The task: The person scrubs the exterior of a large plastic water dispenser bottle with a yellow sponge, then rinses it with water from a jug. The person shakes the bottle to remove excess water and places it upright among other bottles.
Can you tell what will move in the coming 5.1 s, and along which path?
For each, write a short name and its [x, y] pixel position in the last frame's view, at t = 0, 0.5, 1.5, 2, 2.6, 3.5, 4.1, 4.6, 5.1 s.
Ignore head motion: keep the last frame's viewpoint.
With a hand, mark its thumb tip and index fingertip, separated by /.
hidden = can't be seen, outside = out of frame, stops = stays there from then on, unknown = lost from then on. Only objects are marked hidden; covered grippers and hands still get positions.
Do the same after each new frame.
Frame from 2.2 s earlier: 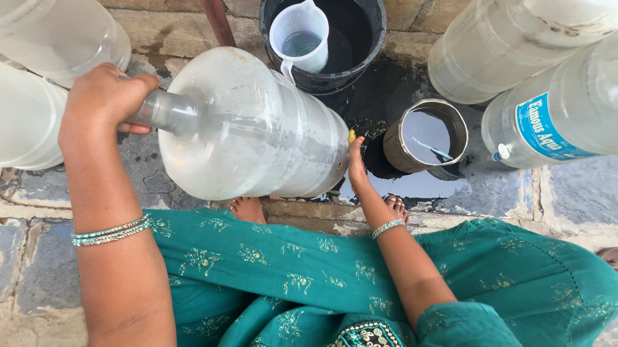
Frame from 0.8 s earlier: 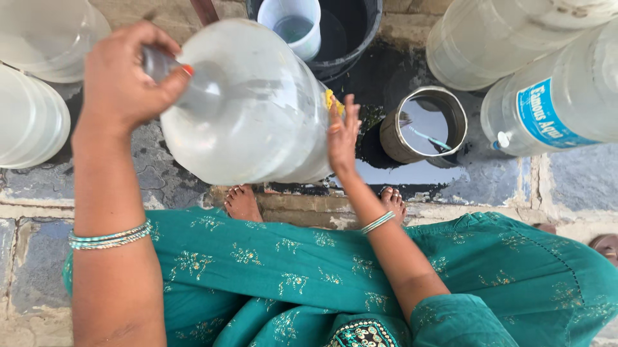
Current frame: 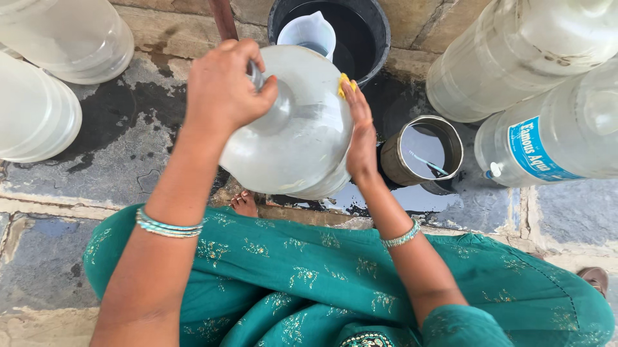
large clear plastic water bottle: [288, 123] [288, 136] [286, 138] [271, 122] [267, 123] [262, 121] [268, 122] [268, 126] [274, 124]
yellow sponge: [345, 86] [322, 116] [304, 87] [281, 122] [346, 137] [319, 110] [294, 85] [373, 153] [361, 143]
left hand: [274, 82]/[257, 70] [294, 100]/[280, 74] [266, 61]/[258, 60] [217, 50]/[208, 52] [196, 71]/[185, 68] [180, 67]/[167, 69] [175, 60]/[163, 69] [176, 56]/[161, 65] [186, 59]/[179, 54]
right hand: [355, 133]/[347, 90] [301, 168]/[311, 119] [289, 135]/[293, 90] [260, 188]/[269, 129] [351, 142]/[345, 134] [376, 147]/[343, 151] [306, 128]/[302, 97] [379, 142]/[374, 145] [410, 161]/[417, 156]

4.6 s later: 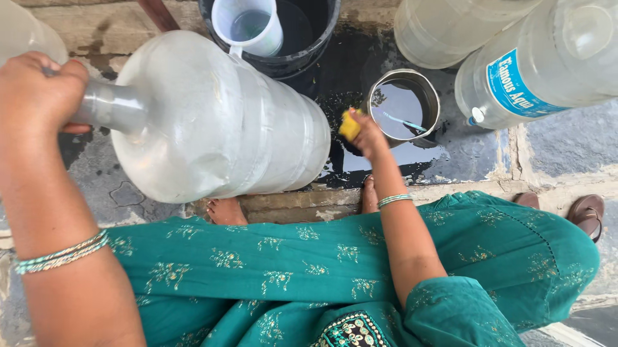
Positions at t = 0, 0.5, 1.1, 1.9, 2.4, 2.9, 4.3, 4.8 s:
large clear plastic water bottle: [214, 120] [217, 119] [216, 119] [216, 124] [209, 124] [206, 126] [210, 109] [213, 108]
yellow sponge: [350, 124] [332, 117] [303, 106] [266, 102] [247, 80] [237, 119] [249, 120] [294, 116]
left hand: [77, 64]/[66, 76] [85, 66]/[79, 61] [92, 62]/[87, 61] [115, 58]/[110, 54] [146, 77]/[128, 66] [142, 71]/[125, 68] [106, 66]/[91, 62] [106, 61]/[89, 59]
right hand: [353, 112]/[351, 115] [395, 125]/[401, 118] [305, 107]/[306, 99] [282, 148]/[277, 96] [266, 126]/[251, 67] [230, 190]/[227, 128] [251, 178]/[255, 119] [290, 140]/[299, 112]

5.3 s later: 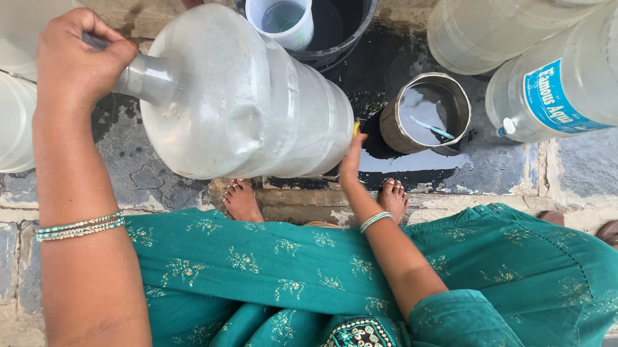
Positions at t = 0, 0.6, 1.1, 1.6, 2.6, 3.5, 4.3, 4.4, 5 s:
large clear plastic water bottle: [241, 96] [239, 97] [236, 102] [232, 97] [229, 103] [246, 110] [245, 110] [242, 110] [234, 114]
yellow sponge: [355, 129] [331, 97] [344, 117] [254, 108] [336, 95] [412, 93] [348, 72] [292, 90] [207, 126]
left hand: [125, 49]/[114, 47] [113, 51]/[97, 58] [107, 52]/[93, 62] [99, 46]/[85, 55] [111, 53]/[97, 52] [150, 50]/[134, 52] [150, 41]/[139, 43] stops
right hand: [366, 135]/[354, 126] [341, 108]/[333, 85] [333, 129]/[343, 107] [253, 179]/[256, 124] [347, 103]/[335, 89] [407, 97]/[411, 91] [361, 77]/[361, 66] [302, 119]/[307, 90] [234, 215]/[205, 147]

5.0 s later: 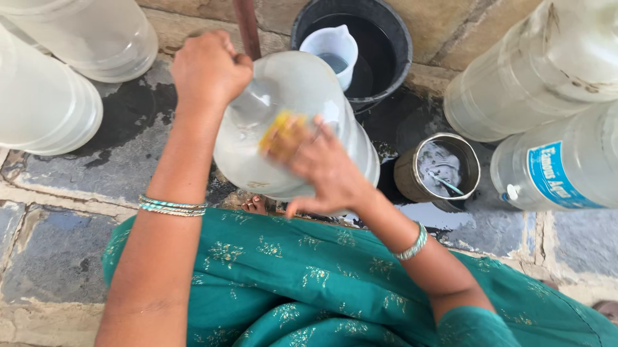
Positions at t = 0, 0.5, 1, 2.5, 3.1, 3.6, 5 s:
large clear plastic water bottle: [292, 128] [295, 130] [304, 128] [311, 123] [308, 119] [301, 129] [296, 117]
yellow sponge: [281, 132] [305, 55] [259, 122] [342, 139] [381, 172] [387, 158] [377, 150]
left hand: [240, 57]/[230, 57] [278, 67]/[271, 31] [286, 75]/[271, 57] [243, 78]/[230, 73] [238, 79]/[220, 72] [229, 70]/[203, 71] [227, 68]/[212, 39]
right hand: [287, 213]/[272, 150] [284, 102]/[293, 63] [220, 176]/[232, 117] [322, 190]/[341, 146] [398, 169]/[375, 162] [404, 157]/[377, 155] [352, 173]/[374, 149]

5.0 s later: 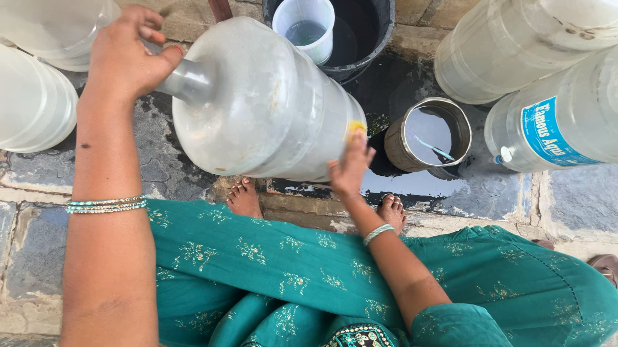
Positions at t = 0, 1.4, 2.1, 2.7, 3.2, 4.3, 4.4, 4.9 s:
large clear plastic water bottle: [263, 101] [261, 119] [266, 107] [244, 118] [282, 128] [260, 125] [259, 126] [269, 121]
yellow sponge: [356, 130] [292, 52] [288, 143] [347, 126] [382, 116] [353, 132] [352, 146] [341, 140]
left hand: [178, 53]/[159, 23] [254, 59]/[244, 55] [234, 73]/[226, 64] [140, 67]/[114, 73] [166, 110]/[161, 110] [331, 105]/[318, 85] [330, 105]/[317, 87] [328, 110]/[317, 90]
right hand: [332, 156]/[355, 129] [266, 119]/[284, 59] [275, 194]/[271, 152] [351, 133]/[346, 134] [364, 115]/[371, 120] [332, 167]/[356, 135] [330, 181]/[354, 146] [348, 137]/[333, 138]

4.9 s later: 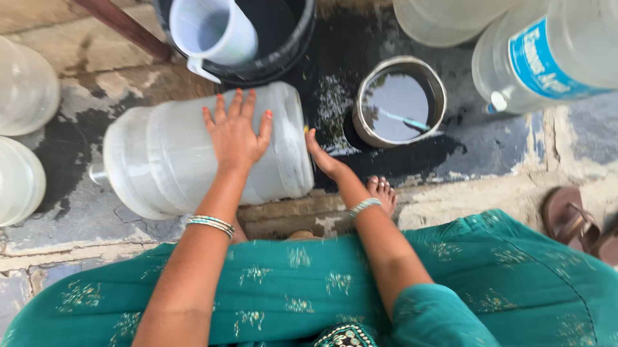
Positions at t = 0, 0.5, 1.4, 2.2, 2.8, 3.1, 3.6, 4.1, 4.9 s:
large clear plastic water bottle: [206, 150] [211, 150] [212, 150] [208, 153] [202, 155] [205, 156] [204, 155] [202, 157] [220, 153]
yellow sponge: [307, 131] [306, 133] hidden [295, 93] [313, 141] [302, 152] [273, 80] [258, 124] [280, 109]
left hand: [267, 114]/[249, 93] [269, 112]/[252, 92] [271, 109]/[254, 91] [272, 110]/[254, 93] [267, 105]/[249, 89] [269, 105]/[252, 89] [256, 101]/[257, 90] [214, 104]/[212, 93] [151, 147]/[132, 136]
right hand: [310, 129]/[301, 129] [320, 121]/[306, 128] [402, 107]/[401, 99] [310, 100]/[299, 87] [332, 125]/[307, 130] [295, 199]/[293, 160] [271, 116]/[267, 89] [256, 171]/[256, 128] [268, 150]/[284, 105]

